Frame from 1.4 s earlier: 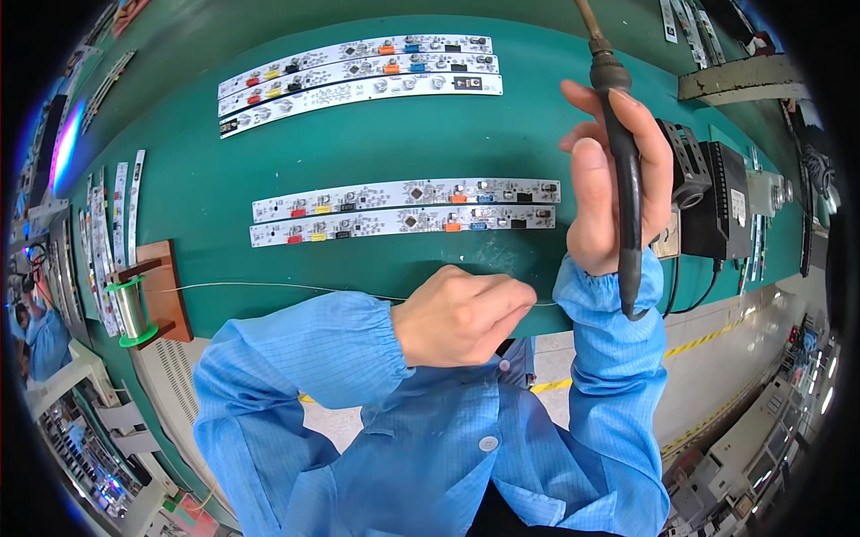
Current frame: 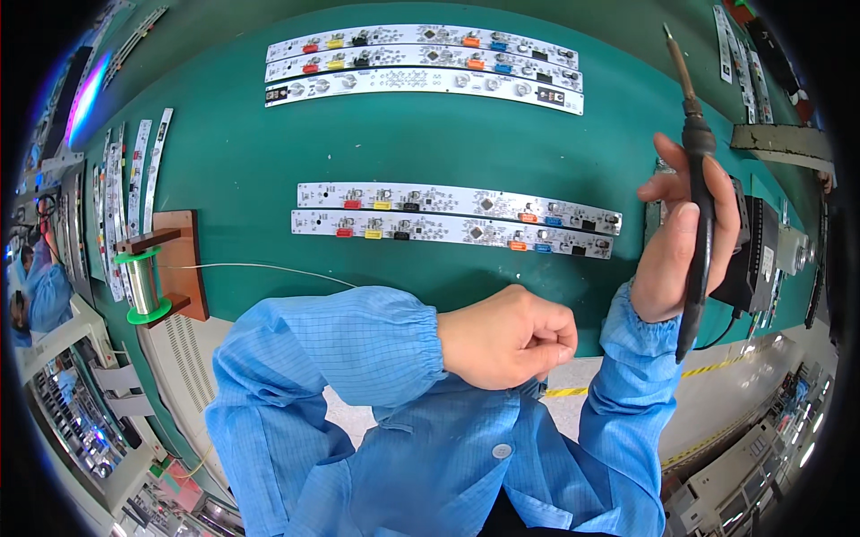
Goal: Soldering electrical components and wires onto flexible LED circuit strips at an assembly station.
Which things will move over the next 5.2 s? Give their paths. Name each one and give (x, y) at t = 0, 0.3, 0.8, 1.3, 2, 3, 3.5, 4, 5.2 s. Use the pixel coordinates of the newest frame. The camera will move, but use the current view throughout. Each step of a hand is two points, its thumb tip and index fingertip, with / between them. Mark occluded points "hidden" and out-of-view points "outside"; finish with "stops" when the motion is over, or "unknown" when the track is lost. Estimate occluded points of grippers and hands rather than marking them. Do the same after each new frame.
black soldering iron: (699, 168) (696, 152) (727, 160) (748, 192) (631, 175) (630, 201) (628, 200) (625, 188) (655, 196)
thin silver solder wire: (329, 278) (305, 277) (307, 249) (310, 246) (287, 262) (306, 259) (308, 256) (305, 247) (316, 270)
left hand: (560, 353)/(562, 356) (567, 354)/(550, 355) (572, 327)/(560, 331) (566, 334)/(560, 340) (582, 234)/(579, 266) (575, 253)/(575, 263) (567, 244)/(582, 230) (570, 237)/(585, 235) (574, 296)/(590, 303)
right hand: (690, 211)/(710, 151) (686, 190)/(701, 134) (717, 192)/(726, 139) (728, 233)/(747, 159) (613, 224)/(635, 179) (603, 233)/(626, 200) (604, 228)/(628, 197) (611, 230)/(631, 194) (609, 241)/(656, 209)

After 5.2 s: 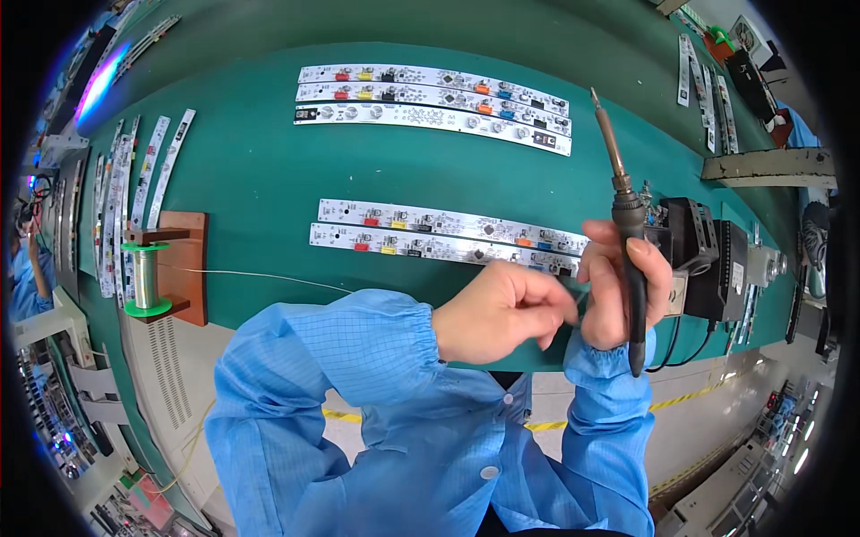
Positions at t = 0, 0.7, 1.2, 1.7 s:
black soldering iron: (629, 224) (645, 219) (643, 226) (685, 174)
thin silver solder wire: (329, 286) (339, 296) (332, 283) (328, 265)
left hand: (561, 314)/(576, 320) (558, 359)/(540, 374) (576, 353)/(553, 363) (568, 329)/(546, 335)
right hand: (591, 266)/(629, 233) (615, 267)/(649, 225) (616, 263)/(636, 222) (659, 216)/(681, 153)

